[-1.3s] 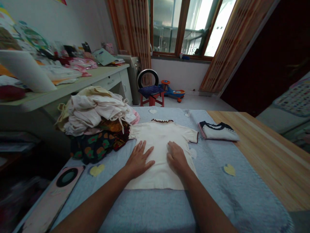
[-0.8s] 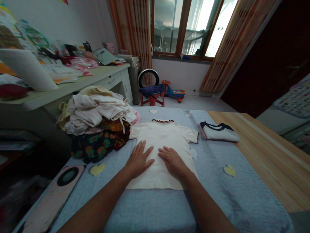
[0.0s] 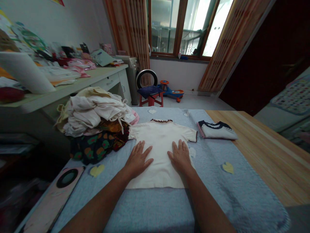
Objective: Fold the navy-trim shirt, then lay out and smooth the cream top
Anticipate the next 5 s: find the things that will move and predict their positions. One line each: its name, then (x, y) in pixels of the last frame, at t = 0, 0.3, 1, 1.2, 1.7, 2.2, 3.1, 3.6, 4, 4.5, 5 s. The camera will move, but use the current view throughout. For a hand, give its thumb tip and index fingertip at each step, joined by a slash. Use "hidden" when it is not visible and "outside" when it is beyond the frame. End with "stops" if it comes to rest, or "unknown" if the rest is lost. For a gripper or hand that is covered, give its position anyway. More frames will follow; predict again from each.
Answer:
left hand: (151, 159)/(152, 148) (151, 159)/(151, 148) (151, 159)/(156, 156) (153, 161)/(156, 157) (157, 161)/(157, 157) (154, 160)/(157, 157) (158, 165)/(161, 155) (157, 163)/(162, 155) (153, 159)/(157, 151) (152, 157)/(153, 148) (151, 157)/(152, 147)
right hand: (169, 153)/(174, 143) (170, 151)/(176, 142) (168, 155)/(168, 145) (166, 156)/(168, 146) (166, 157)/(167, 146) (161, 161)/(163, 148) (160, 168)/(160, 150) (167, 158)/(161, 150) (167, 155)/(165, 147) (165, 155)/(165, 146) (163, 156)/(162, 149)

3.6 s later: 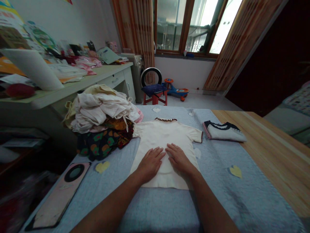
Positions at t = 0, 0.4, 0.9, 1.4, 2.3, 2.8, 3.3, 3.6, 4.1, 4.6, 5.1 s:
left hand: (160, 162)/(166, 154) (157, 158)/(161, 150) (155, 156)/(156, 146) (155, 156)/(156, 146) (158, 159)/(160, 150) (164, 168)/(165, 154) (164, 175)/(165, 154) (164, 177)/(165, 154) (160, 162)/(161, 151) (161, 162)/(161, 151) (158, 160)/(161, 151)
right hand: (171, 158)/(165, 150) (171, 154)/(169, 146) (169, 155)/(169, 146) (167, 155)/(166, 149) (169, 159)/(165, 152) (167, 162)/(166, 151) (171, 161)/(170, 150) (175, 157)/(172, 150) (164, 168)/(164, 153) (174, 171)/(165, 155) (169, 162)/(164, 153)

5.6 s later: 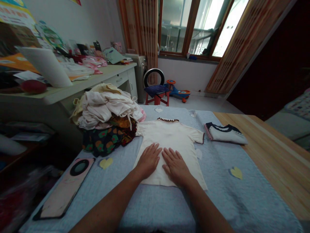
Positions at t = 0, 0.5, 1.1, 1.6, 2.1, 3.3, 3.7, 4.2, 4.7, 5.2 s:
left hand: (158, 157)/(162, 149) (157, 157)/(161, 149) (158, 157)/(161, 149) (157, 156)/(161, 149) (158, 158)/(161, 149) (157, 157)/(162, 149) (160, 162)/(162, 150) (158, 158)/(162, 149) (151, 150)/(156, 142) (155, 153)/(158, 145)
right hand: (164, 166)/(162, 153) (172, 160)/(169, 150) (175, 157)/(170, 150) (169, 163)/(162, 158) (167, 166)/(161, 165) (163, 165)/(161, 152) (164, 163)/(165, 151) (168, 159)/(167, 150) (157, 155)/(156, 147) (160, 160)/(161, 149)

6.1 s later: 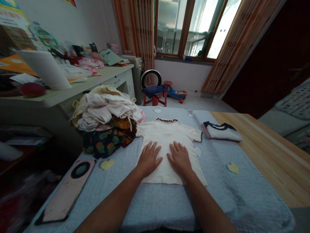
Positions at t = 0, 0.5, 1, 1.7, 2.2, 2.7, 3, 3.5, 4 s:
right hand: (169, 154)/(170, 145) (171, 152)/(171, 145) (170, 154)/(171, 145) (177, 155)/(178, 146) (181, 155)/(181, 146) (187, 153)/(183, 147) stops

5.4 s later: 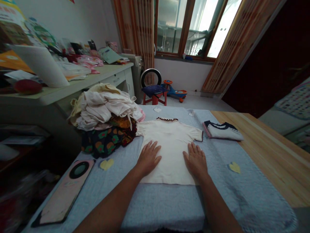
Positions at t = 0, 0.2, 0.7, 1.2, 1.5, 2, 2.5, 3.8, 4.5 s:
right hand: (185, 152)/(189, 144) (186, 152)/(190, 145) (186, 153)/(183, 147) (184, 153)/(188, 144) (185, 152)/(191, 144) (192, 151)/(192, 146) (182, 154)/(180, 147) (184, 155)/(183, 147) (184, 154)/(185, 147)

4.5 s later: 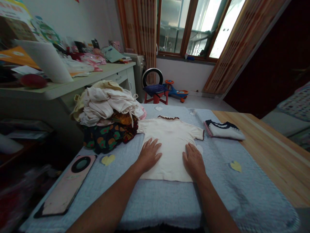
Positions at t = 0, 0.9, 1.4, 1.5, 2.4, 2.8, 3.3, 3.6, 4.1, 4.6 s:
right hand: (185, 152)/(186, 145) (184, 152)/(185, 145) (184, 152)/(186, 145) (185, 152)/(187, 145) (184, 153)/(183, 147) (178, 157)/(176, 149) (179, 160)/(179, 150) (181, 158)/(182, 149) (183, 160)/(184, 150) (184, 160)/(184, 150)

